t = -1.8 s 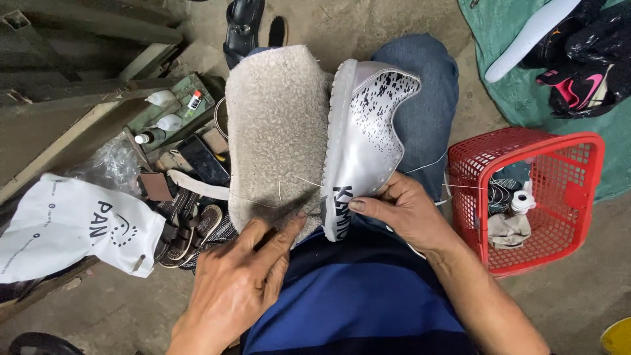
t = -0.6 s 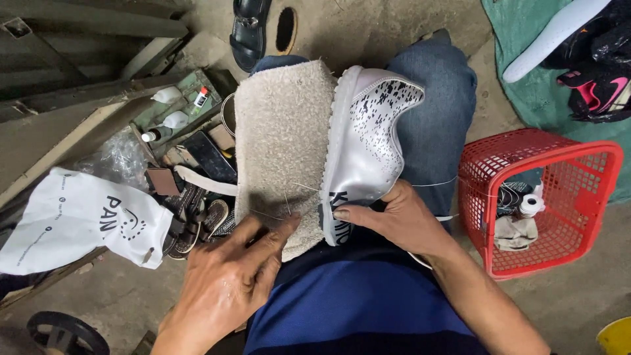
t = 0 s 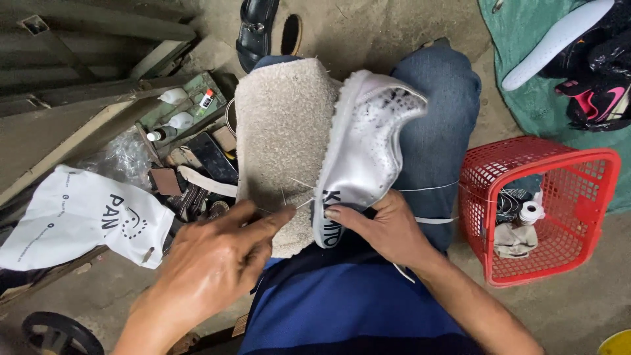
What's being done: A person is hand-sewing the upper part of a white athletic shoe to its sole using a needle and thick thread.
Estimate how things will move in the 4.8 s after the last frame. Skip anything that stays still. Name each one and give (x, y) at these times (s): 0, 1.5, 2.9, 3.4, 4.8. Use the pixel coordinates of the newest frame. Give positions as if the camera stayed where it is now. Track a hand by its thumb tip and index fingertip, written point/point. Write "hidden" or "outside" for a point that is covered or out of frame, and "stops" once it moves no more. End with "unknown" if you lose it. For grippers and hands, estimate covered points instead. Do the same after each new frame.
white Kamito athletic shoe: (362, 153) (364, 153) (362, 153) (347, 163) (359, 159)
sewing awl needle with wooden handle: (301, 204) (314, 197) (321, 193) (301, 195) (313, 189)
thick white thread: (302, 183) (302, 183) (302, 183) (438, 174) (306, 169)
left hand: (264, 242)/(292, 210) (279, 239)/(308, 197) (302, 208)/(320, 199) (268, 208)/(297, 192) (282, 200)/(301, 207)
right hand: (332, 214)/(329, 205) (340, 211)/(332, 200) (349, 204)/(337, 195) (518, 164)/(525, 162) (342, 200)/(333, 192)

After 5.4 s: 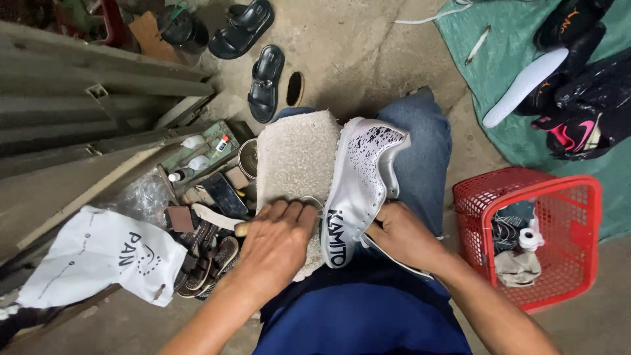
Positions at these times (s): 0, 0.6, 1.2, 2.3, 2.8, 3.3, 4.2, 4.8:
white Kamito athletic shoe: (359, 187) (359, 186) (358, 188) (359, 186) (359, 186) (357, 184) (402, 166) (348, 207)
sewing awl needle with wooden handle: (246, 229) (257, 220) (298, 223) (246, 264) (230, 284) (252, 263) (328, 237) (222, 247)
thick white thread: (312, 199) (300, 215) (309, 210) (293, 219) (299, 209) (292, 228) (334, 193) (398, 216)
left hand: (301, 230)/(311, 227) (274, 229)/(227, 238) (330, 242)/(289, 206) (255, 267)/(231, 293) (267, 274)/(272, 264) (256, 254)/(246, 259) (330, 228)/(343, 206) (206, 256)/(219, 257)
right hand: (350, 218)/(353, 227) (347, 218)/(346, 221) (397, 204)/(405, 198) (344, 232)/(339, 199) (372, 229)/(368, 219) (376, 236)/(370, 219) (421, 200)/(437, 222) (355, 243)/(374, 263)

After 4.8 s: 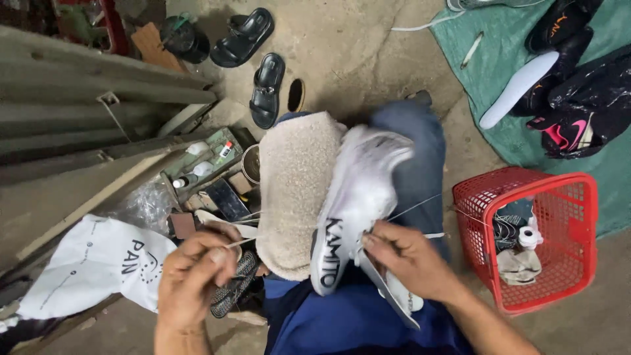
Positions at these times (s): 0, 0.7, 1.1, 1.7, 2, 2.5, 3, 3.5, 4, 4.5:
white Kamito athletic shoe: (359, 202) (346, 205) (346, 205) (346, 205) (351, 203) (357, 195) (358, 186) (338, 204) (369, 193) (362, 189)
sewing awl needle with wooden handle: (237, 244) (235, 251) (252, 251) (280, 250) (294, 249) (310, 257) (311, 259) (285, 253) (325, 243) (272, 245)
thick white thread: (409, 209) (419, 198) (304, 220) (403, 207) (387, 226) (407, 223) (415, 217) (290, 240) (327, 233) (308, 224)
left hand: (221, 252)/(233, 253) (215, 236)/(224, 238) (235, 233)/(234, 210) (251, 261)/(271, 272) (320, 246)/(291, 218) (327, 237)/(301, 246) (326, 228)/(306, 242) (305, 261)/(292, 265) (344, 247)/(330, 249) (276, 247)/(271, 237)
right hand: (366, 238)/(386, 257) (488, 195)/(498, 212) (386, 230)/(378, 211) (401, 263)/(407, 269) (404, 230)/(410, 241) (444, 193)/(445, 207) (457, 173)/(466, 192) (398, 233)/(394, 205) (363, 245)/(356, 220) (362, 243)/(349, 215)

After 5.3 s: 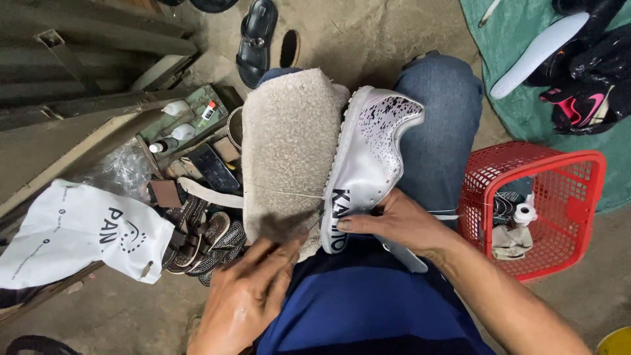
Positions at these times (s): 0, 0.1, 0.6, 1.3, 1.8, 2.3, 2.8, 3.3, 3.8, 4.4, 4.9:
sewing awl needle with wooden handle: (311, 227) (311, 223) (315, 217) (322, 202) (330, 197) (320, 200) (313, 203) (313, 203) (316, 200) (277, 213) (240, 224)
thick white thread: (296, 195) (296, 195) (296, 195) (296, 195) (296, 195) (435, 195) (408, 198) (297, 195) (310, 193) (319, 195) (293, 198)
left hand: (286, 264)/(301, 234) (288, 258)/(305, 227) (291, 257)/(309, 224) (294, 243)/(319, 204) (313, 234)/(327, 197) (293, 220)/(317, 201) (286, 224)/(310, 204) (290, 226)/(310, 208) (286, 219)/(315, 207) (298, 220)/(309, 206) (271, 242)/(230, 213)
right hand: (340, 227)/(333, 215) (339, 227)/(335, 209) (339, 221)/(335, 202) (333, 214)/(329, 203) (337, 211)/(331, 199) (497, 167)/(495, 162) (430, 205)/(424, 198) (372, 206)/(366, 211) (347, 212)/(338, 206) (370, 205)/(358, 204) (370, 204)/(357, 198)

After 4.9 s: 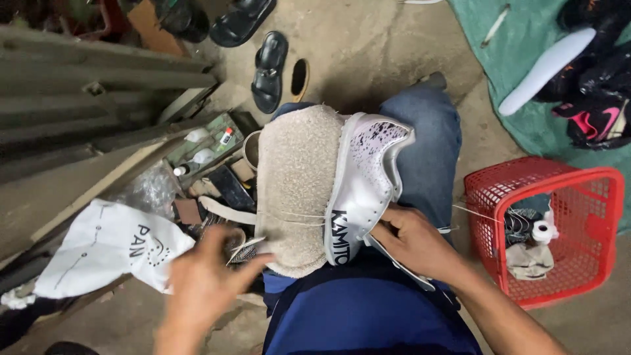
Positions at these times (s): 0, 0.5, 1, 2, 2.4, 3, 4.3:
sewing awl needle with wooden handle: (246, 247) (280, 253) (296, 253) (285, 258) (307, 252) (166, 286) (323, 280)
thick white thread: (296, 221) (300, 221) (311, 220) (303, 220) (315, 234) (278, 241) (408, 217)
left hand: (274, 263)/(237, 237) (300, 269)/(278, 244) (302, 258)/(305, 239) (285, 249)/(280, 251) (305, 234)/(306, 216) (163, 287)/(166, 292) (323, 258)/(332, 246)
right hand: (366, 227)/(354, 221) (456, 196)/(466, 174) (334, 243)/(334, 219) (361, 238)/(359, 216) (377, 235)/(381, 225) (442, 203)/(440, 215) (408, 208)/(443, 222)

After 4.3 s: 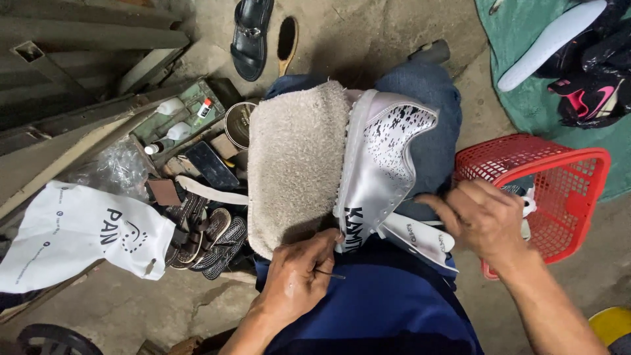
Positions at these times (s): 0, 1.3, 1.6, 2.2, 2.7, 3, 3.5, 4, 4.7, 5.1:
white Kamito athletic shoe: (379, 166) (375, 187) (364, 171) (374, 174) (370, 172) (375, 177) (368, 170) (364, 169) (352, 188) (358, 189)
sewing awl needle with wooden handle: (330, 274) (263, 255) (274, 257) (325, 242) (319, 232) (328, 225) (328, 214) (323, 216) (303, 220) (305, 226)
thick white thread: (412, 200) (302, 220) (295, 219) (295, 219) (295, 219) (295, 219) (295, 219) (295, 219) (389, 223) (392, 207)
left hand: (330, 250)/(339, 237) (267, 269)/(269, 251) (261, 288)/(266, 268) (300, 277)/(317, 249) (293, 267)/(313, 238) (300, 268)/(323, 231) (305, 258)/(326, 219) (306, 243)/(321, 220) (272, 246)/(298, 223) (278, 250)/(300, 228)
right hand: (418, 194)/(456, 209) (348, 278)/(338, 249) (339, 257)/(335, 239) (355, 241)/(345, 229) (349, 233)/(342, 223) (350, 238)/(346, 232) (352, 231)/(348, 227) (383, 234)/(370, 218) (423, 245)/(425, 237) (406, 230)/(396, 219)

